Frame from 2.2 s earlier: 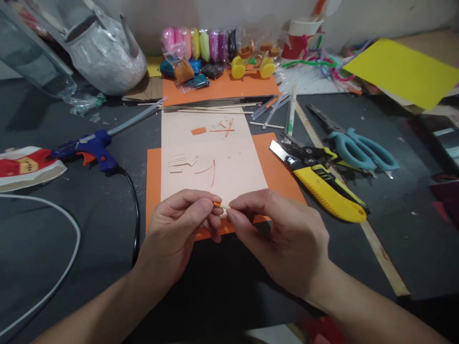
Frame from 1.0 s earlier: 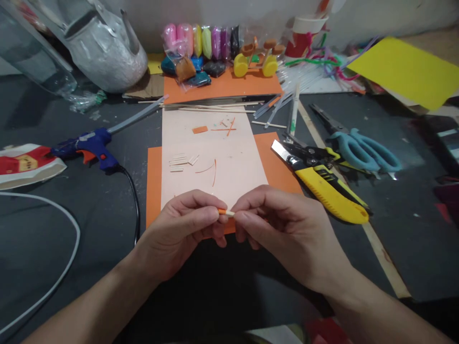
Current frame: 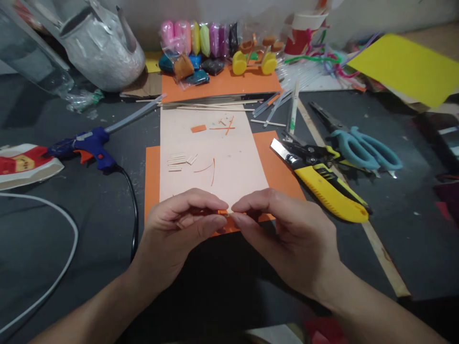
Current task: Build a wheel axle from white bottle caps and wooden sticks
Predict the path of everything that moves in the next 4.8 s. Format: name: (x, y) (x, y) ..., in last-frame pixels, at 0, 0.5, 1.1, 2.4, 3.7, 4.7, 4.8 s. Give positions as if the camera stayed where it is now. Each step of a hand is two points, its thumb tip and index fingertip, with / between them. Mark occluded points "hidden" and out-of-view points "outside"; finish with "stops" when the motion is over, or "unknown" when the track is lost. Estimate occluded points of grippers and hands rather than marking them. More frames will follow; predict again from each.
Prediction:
orange paper strip: (222, 212) (223, 215) (224, 212) (216, 205) (216, 212) (227, 209) (226, 211)
short wooden stick: (229, 212) (231, 216) (225, 215) hidden (231, 192) stops
left hand: (229, 215)/(226, 209) (224, 212)/(230, 211) (225, 212)/(225, 208) (215, 197)/(214, 199) (221, 214)/(226, 208) (224, 211)/(222, 212) (227, 217)/(225, 225)
right hand: (236, 211)/(235, 219) (228, 217)/(229, 214) (229, 216)/(224, 216) (235, 206)/(234, 212) (233, 212)/(234, 223) (237, 206)/(241, 216) (236, 206)/(240, 216)

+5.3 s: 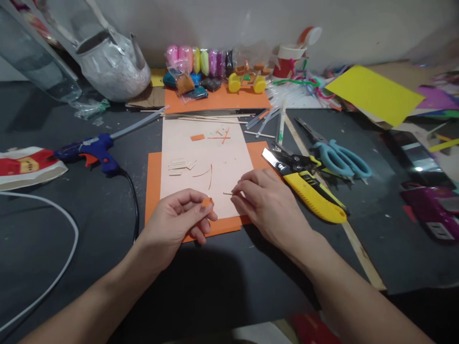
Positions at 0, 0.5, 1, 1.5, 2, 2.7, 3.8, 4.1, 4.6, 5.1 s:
orange paper strip: (207, 203) (209, 201) (228, 218) (225, 218) (227, 223) (235, 226) (236, 226) (237, 226) (244, 223) (233, 226)
short wooden stick: (229, 194) (216, 208) (221, 210) (218, 209) (219, 212) (223, 214) (223, 214) (223, 215) (226, 217) (226, 218)
left hand: (219, 200)/(209, 207) (218, 200)/(212, 209) (222, 216)/(223, 206) (222, 210)/(220, 209) (222, 212)/(224, 210) (226, 216)/(228, 216) (225, 216)/(228, 214) (224, 214)/(228, 216) (228, 221)/(232, 220) (223, 213)/(225, 213)
right hand: (236, 191)/(235, 196) (227, 212)/(222, 216) (231, 211)/(227, 216) (228, 212)/(225, 219) (222, 212)/(226, 219) (223, 213)/(232, 221) (219, 214)/(229, 220) (220, 215)/(230, 221) (218, 221)/(235, 225) (226, 215)/(230, 220)

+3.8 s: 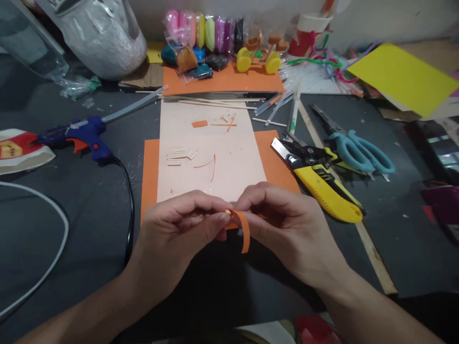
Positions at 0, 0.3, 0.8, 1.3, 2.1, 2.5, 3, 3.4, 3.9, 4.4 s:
orange paper strip: (244, 226) (245, 227) (254, 223) (240, 226) (254, 224) (243, 229) (248, 233) (238, 237) (233, 232) (245, 225)
left hand: (231, 213)/(235, 212) (230, 211)/(234, 214) (234, 220)/(240, 219) (229, 210)/(231, 211) (232, 220)/(237, 222) (232, 217)/(229, 221) (232, 217)/(231, 225) (235, 216)/(230, 223) (232, 214)/(233, 221) (223, 216)/(233, 219)
right hand: (225, 213)/(236, 219) (226, 214)/(237, 220) (223, 221)/(242, 225) (232, 213)/(236, 219) (233, 215)/(240, 219) (238, 212)/(237, 221) (238, 219)/(236, 228) (240, 224)/(235, 231) (240, 216)/(233, 223) (235, 210)/(236, 219)

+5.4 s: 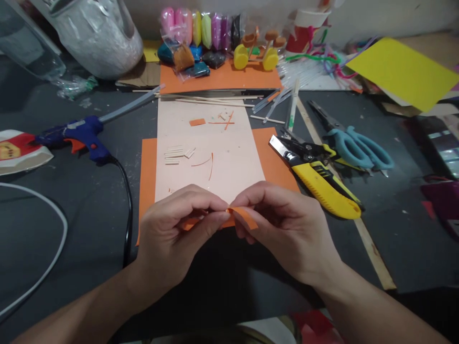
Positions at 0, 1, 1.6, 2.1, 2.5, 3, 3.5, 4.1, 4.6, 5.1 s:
orange paper strip: (243, 216) (240, 210) (237, 220) (240, 210) (237, 215) (233, 208) stops
left hand: (225, 211)/(229, 216) (226, 211)/(230, 207) (224, 212)/(227, 221) (227, 212)/(231, 214) (228, 213)/(231, 216) (226, 212)/(232, 213) (227, 211)/(232, 207) (227, 209)/(231, 211) (230, 210)/(229, 210) (234, 210)/(233, 208)

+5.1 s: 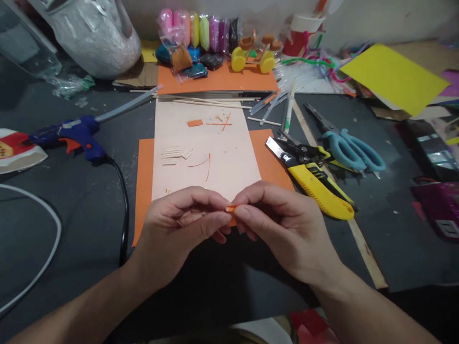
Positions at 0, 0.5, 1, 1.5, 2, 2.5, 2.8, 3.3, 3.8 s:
left hand: (230, 211)/(229, 209) (227, 208)/(225, 208) (226, 205)/(225, 200) (226, 204)/(225, 204) (225, 206)/(224, 203) (227, 206)/(225, 206) (228, 205)/(229, 205) (225, 204)/(227, 201) (228, 207)/(226, 200)
right hand: (231, 206)/(233, 216) (229, 210)/(231, 217) (224, 205)/(228, 212) (223, 214)/(223, 200) (224, 207)/(228, 211) (227, 208)/(230, 214) (228, 202)/(231, 216) (225, 207)/(229, 215) (225, 207)/(230, 217)

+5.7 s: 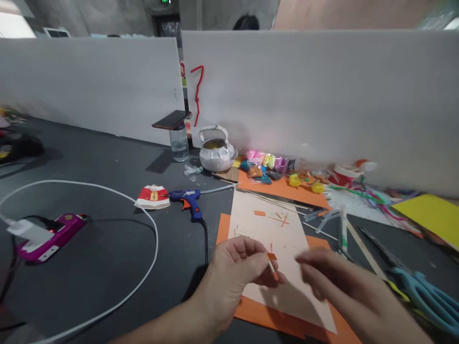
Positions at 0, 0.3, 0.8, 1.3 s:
orange paper strip: (273, 261) (249, 243) (255, 252) (265, 265)
short wooden stick: (272, 269) (247, 248) (255, 257) (265, 270)
blue hot glue gun: (188, 199) (187, 197) (192, 196) (316, 218)
left hand: (279, 253)/(270, 259) (253, 234)/(248, 239) (260, 245)/(257, 249) (269, 255)/(263, 259)
right hand: (285, 255)/(282, 259) (195, 206)/(202, 209) (202, 204)/(205, 200) (316, 245)/(312, 246)

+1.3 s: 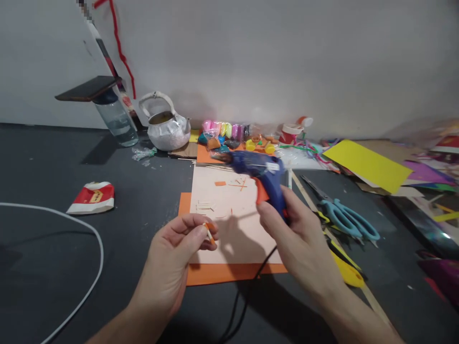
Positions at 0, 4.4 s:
orange paper strip: (210, 231) (206, 215)
short wooden stick: (210, 236) (205, 221)
blue hot glue gun: (260, 172) (285, 238)
left hand: (213, 220)/(210, 226) (206, 212)/(204, 213)
right hand: (257, 198)/(256, 199) (263, 256)/(259, 255)

